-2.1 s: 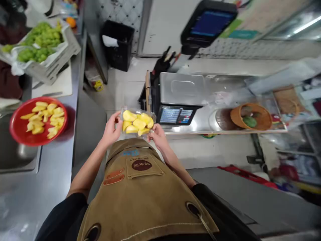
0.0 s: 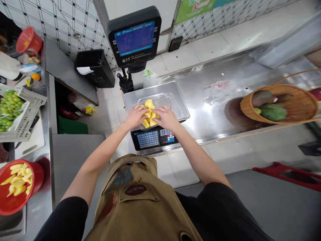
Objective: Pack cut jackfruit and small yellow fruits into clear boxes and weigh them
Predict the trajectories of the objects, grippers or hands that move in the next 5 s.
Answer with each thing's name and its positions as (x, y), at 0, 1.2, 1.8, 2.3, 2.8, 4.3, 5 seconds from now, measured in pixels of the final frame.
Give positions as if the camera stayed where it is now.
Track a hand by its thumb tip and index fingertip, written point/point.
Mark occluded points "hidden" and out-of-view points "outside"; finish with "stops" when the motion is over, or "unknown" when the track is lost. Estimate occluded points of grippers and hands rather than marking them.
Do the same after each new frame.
clear box of cut jackfruit: (149, 114) (123, 82) stops
yellow jackfruit piece: hidden hidden hidden (9, 133) (60, 104) (109, 77) (114, 75)
left hand: (145, 116)/(149, 113) (61, 143)/(63, 142) (37, 130)/(38, 127) (8, 128)/(15, 130) (56, 102)/(63, 105) (91, 99)/(92, 102) (96, 97)/(98, 100)
right hand: (153, 119)/(150, 112) (85, 124)/(86, 127) (60, 128)/(63, 130) (51, 122)/(56, 123) (60, 105)/(61, 103) (107, 79)/(106, 79) (112, 78)/(112, 78)

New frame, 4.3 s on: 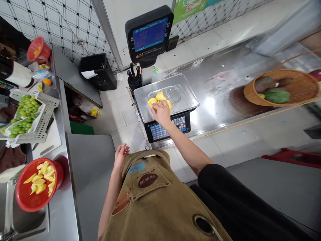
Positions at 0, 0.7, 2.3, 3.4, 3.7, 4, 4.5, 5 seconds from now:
clear box of cut jackfruit: (160, 102) (160, 102) (160, 102) (184, 97) (181, 99) (186, 101) stops
yellow jackfruit piece: (155, 105) (165, 101) hidden hidden hidden hidden hidden hidden
left hand: (125, 144)/(125, 146) (134, 140)/(134, 141) (135, 124)/(136, 125) (164, 91)/(165, 89) (167, 90)/(169, 90) (149, 101)/(149, 101) (80, 137)/(82, 136) (84, 125)/(82, 126)
right hand: (152, 108)/(150, 107) (160, 107)/(159, 106) unknown

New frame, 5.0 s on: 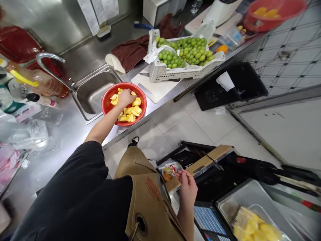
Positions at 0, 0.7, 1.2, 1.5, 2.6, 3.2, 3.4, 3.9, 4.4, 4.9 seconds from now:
clear box of cut jackfruit: (256, 227) (256, 227) (256, 227) (256, 227) outside outside outside (158, 139) (121, 116) (121, 116)
small yellow jackfruit piece: (133, 94) (221, 165) outside outside hidden hidden hidden hidden hidden hidden
left hand: (135, 96)/(132, 94) (220, 170)/(218, 158) outside outside outside outside (259, 226)/(256, 216) (150, 140)/(148, 140) (123, 131)/(122, 132) (155, 106)/(154, 113)
right hand: (182, 170)/(181, 170) (204, 201)/(199, 194) outside outside outside outside outside (168, 141)/(172, 143) (142, 129)/(143, 128) (189, 113)/(186, 115)

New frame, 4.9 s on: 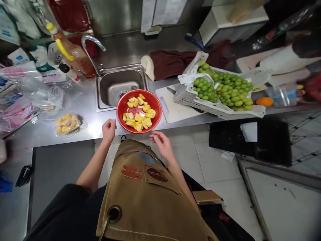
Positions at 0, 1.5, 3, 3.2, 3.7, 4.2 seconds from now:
left hand: (116, 119)/(114, 128) outside outside outside outside outside
right hand: (154, 137)/(152, 135) outside unknown

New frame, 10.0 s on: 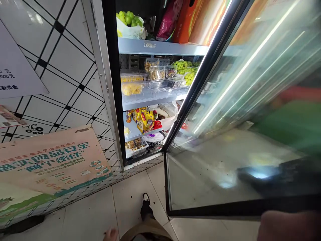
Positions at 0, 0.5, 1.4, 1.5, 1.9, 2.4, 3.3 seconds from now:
glass fridge door: (236, 124) (242, 123) (201, 109) stops
lidded clear box of yellow fruit: (132, 88) (132, 88) (132, 88) (132, 88) (130, 92) (139, 87) (144, 92)

